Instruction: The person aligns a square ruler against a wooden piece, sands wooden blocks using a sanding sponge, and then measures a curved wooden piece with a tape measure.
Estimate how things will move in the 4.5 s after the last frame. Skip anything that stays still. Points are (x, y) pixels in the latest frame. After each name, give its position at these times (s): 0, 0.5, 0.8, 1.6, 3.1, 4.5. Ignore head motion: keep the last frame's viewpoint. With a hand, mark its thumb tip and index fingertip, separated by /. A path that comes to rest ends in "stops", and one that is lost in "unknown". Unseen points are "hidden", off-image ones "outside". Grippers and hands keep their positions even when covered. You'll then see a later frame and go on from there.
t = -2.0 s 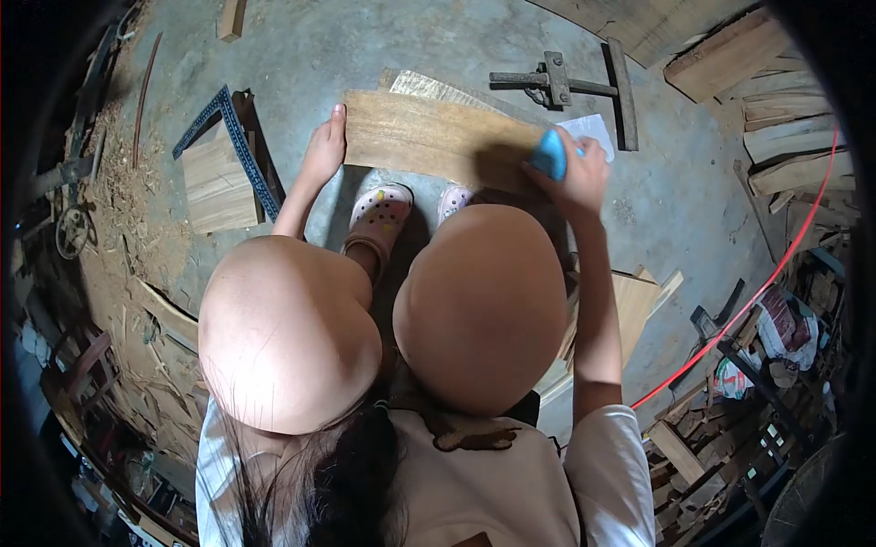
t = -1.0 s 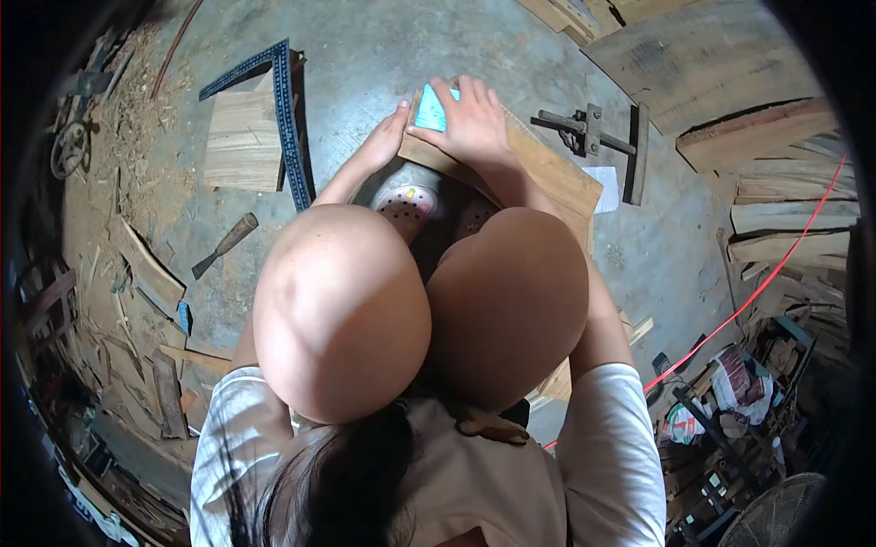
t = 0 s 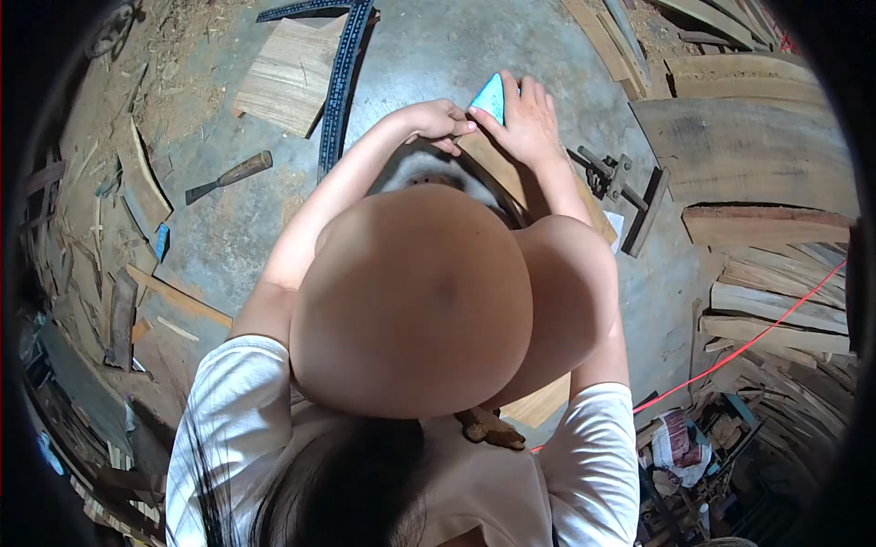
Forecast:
blue sanding sponge: (490, 101) (602, 217) (493, 119) (579, 209) (535, 181) (569, 104)
smooth brown wooden board: (527, 171) (531, 168) (531, 178) (532, 167) (534, 172) (553, 181)
left hand: (476, 126)/(473, 133) (476, 125)/(474, 132) (471, 123)/(474, 129) (474, 132)/(480, 128) (464, 103)/(458, 105) (560, 125)/(585, 107)
right hand: (475, 112)/(507, 75) (575, 230)/(605, 211) (480, 130)/(516, 96) (560, 222)/(589, 205) (517, 185)/(548, 150) (589, 196)/(602, 194)

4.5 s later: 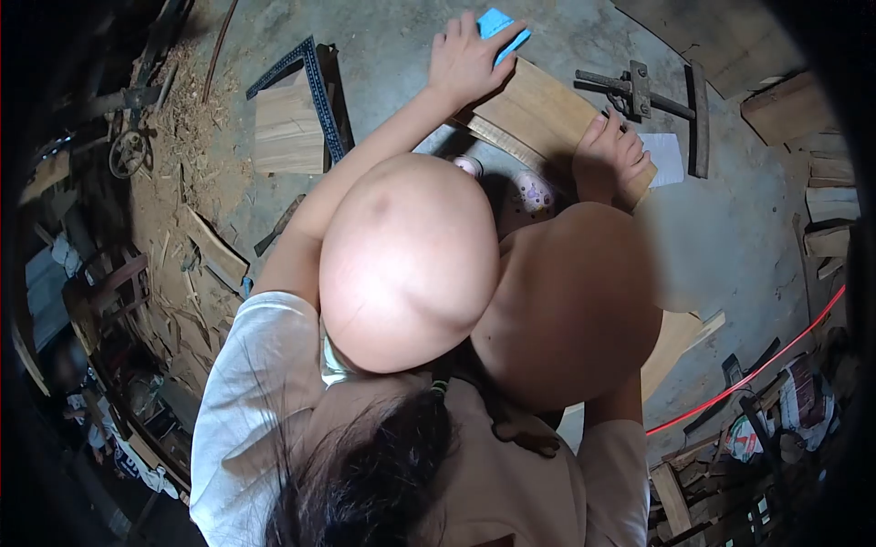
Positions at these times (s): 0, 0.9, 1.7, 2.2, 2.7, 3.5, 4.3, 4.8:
blue sanding sponge: (501, 33) (458, 92) (507, 58) (522, 34) (495, 84) (555, 100) (530, 63) (614, 126)
smooth brown wooden board: (550, 119) (545, 116) (566, 127) (569, 109) (548, 114) (541, 112) (555, 115) (542, 112)
left hand: (509, 58)/(519, 26) (474, 107)/(479, 71) (511, 76)/(513, 37) (521, 47)/(524, 9) (490, 87)/(502, 47) (540, 122)/(569, 84) (458, 41)/(465, 26) (461, 42)/(466, 33)
right hand: (596, 118)/(611, 111) (595, 118)/(609, 124) (597, 119)/(611, 125) (602, 118)/(618, 125) (588, 113)/(604, 111) (587, 112)/(603, 112) (494, 71)/(511, 36) (567, 117)/(590, 86)

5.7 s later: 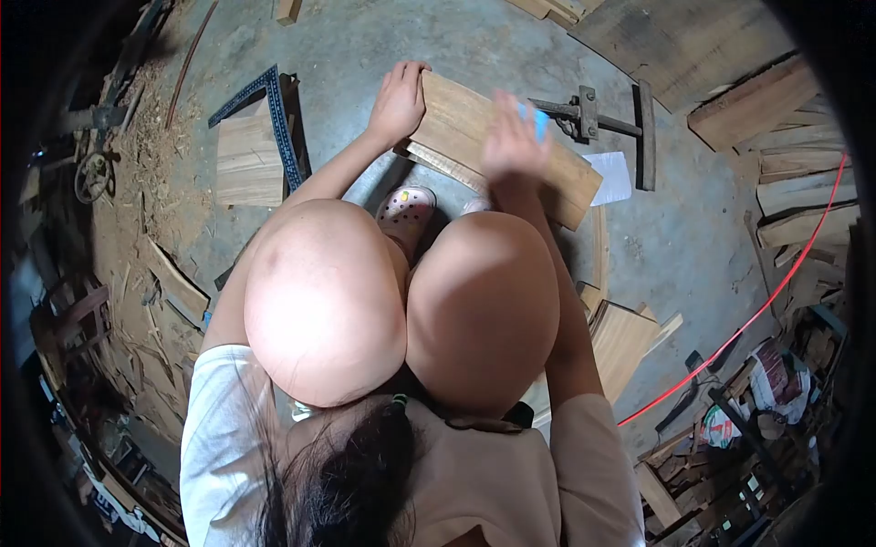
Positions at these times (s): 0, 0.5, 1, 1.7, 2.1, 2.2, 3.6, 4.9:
blue sanding sponge: (532, 122) (504, 109) (602, 189) (609, 180) (509, 115) (540, 132) (507, 108) (507, 123)
smooth brown wooden board: (498, 144) (501, 144) (497, 139) (496, 140) (495, 141) (497, 141) (494, 140) (478, 134)
left hand: (420, 78)/(425, 67) (419, 78)/(424, 67) (420, 79)/(424, 68) (418, 82)/(422, 67) (417, 81)/(421, 69) (418, 79)/(422, 68) (417, 81)/(421, 68) (515, 134)/(522, 95)
right hand: (500, 129)/(505, 97) (480, 126)/(486, 89) (563, 179)/(580, 149) (579, 185)/(593, 156) (477, 130)/(477, 90) (507, 142)/(511, 104) (472, 121)/(473, 83) (569, 149)/(580, 132)

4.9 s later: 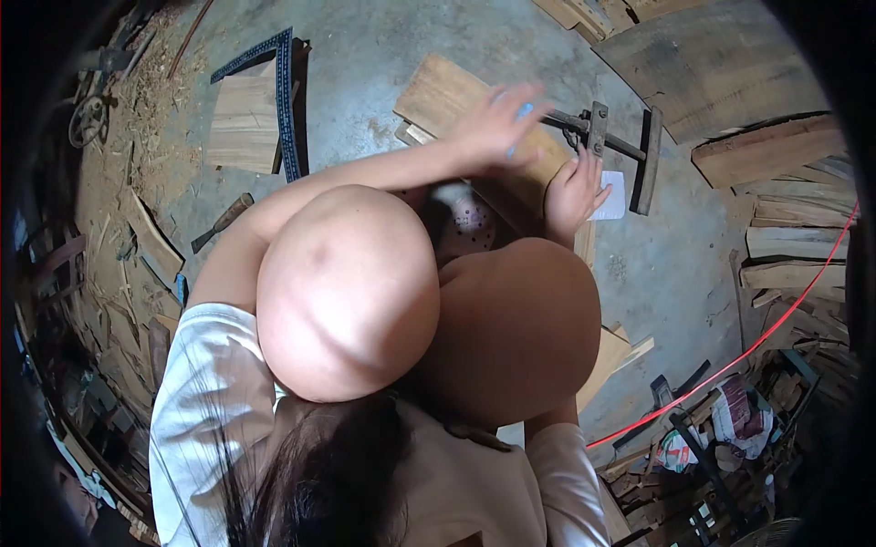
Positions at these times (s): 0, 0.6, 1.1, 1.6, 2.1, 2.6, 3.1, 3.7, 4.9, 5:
blue sanding sponge: (520, 126) (403, 60) (521, 103) (423, 69) (477, 73) (449, 52) (504, 127) (537, 110) (596, 198) (605, 246)
smooth brown wooden board: (486, 131) (504, 138) (489, 136) (495, 142) (499, 131) (506, 137) (496, 125) (502, 129) (519, 135) (523, 146)
left hand: (526, 139)/(541, 101) (443, 78)/(439, 38) (518, 148)/(548, 120) (453, 115)/(466, 77) (491, 131)/(518, 95) (490, 91)/(495, 49) (525, 91)/(535, 62) (448, 58)/(453, 34) stops
right hand: (575, 162)/(588, 147) (574, 160)/(578, 153) (573, 160)/(576, 155) (571, 159)/(576, 157) (572, 160)/(576, 164) (572, 161)/(575, 165) (572, 162)/(579, 161) (497, 101)/(506, 70) (550, 172)/(588, 149) (575, 218)/(605, 198)

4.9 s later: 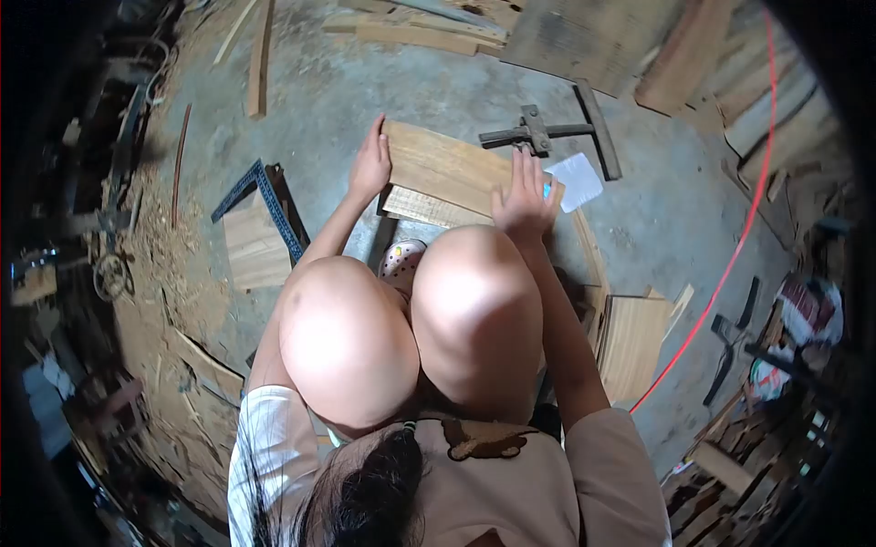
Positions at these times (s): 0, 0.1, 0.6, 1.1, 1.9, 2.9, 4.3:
blue sanding sponge: (543, 189) (573, 222) (571, 276) stops
smooth brown wooden board: (463, 171) (470, 178) (464, 173) (402, 200) (227, 301) (245, 268) (245, 268)
left hand: (383, 135)/(379, 115) (383, 135)/(379, 114) (372, 147)/(373, 165) (322, 242)/(339, 237) (237, 350)/(238, 346) (352, 207)/(343, 204) (397, 179)/(387, 173)
right hand: (502, 187)/(521, 153) (544, 214)/(559, 184) (569, 217)/(574, 204) (509, 139)/(509, 131) (356, 162)/(371, 145) (580, 117)/(571, 104) (606, 312)/(632, 300)

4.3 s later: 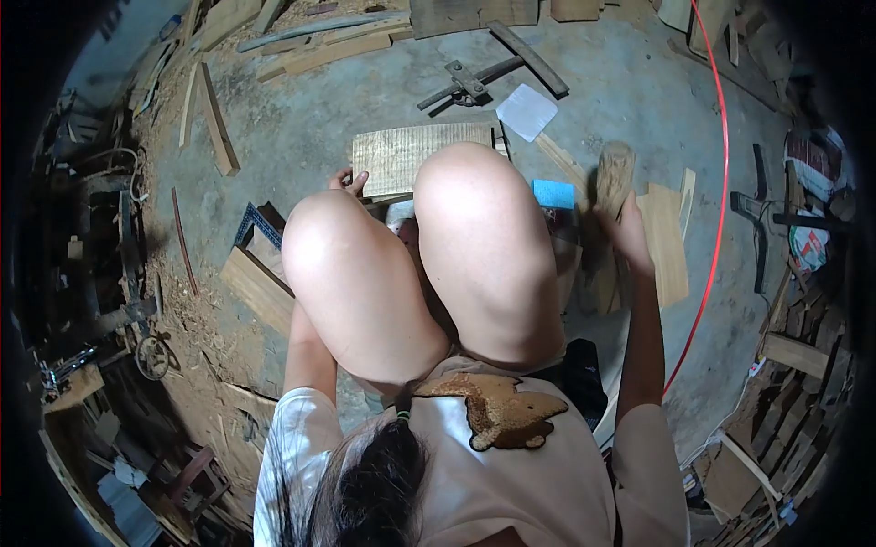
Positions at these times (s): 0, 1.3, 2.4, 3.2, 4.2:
curved dark wooden piece: (612, 198) (405, 137) (262, 213) (301, 326) (356, 267)
clear and yellow tape measure: hidden (558, 324) hidden hidden (400, 131)
left hand: (362, 171)/(354, 171) (385, 149)/(369, 69) (204, 276)/(209, 267) (275, 342)/(292, 337) (253, 318)/(255, 326)
right hand: (595, 210)/(617, 189) (590, 261)/(592, 258) (556, 338)/(572, 313) (538, 153)/(530, 152) (400, 155)/(403, 133)

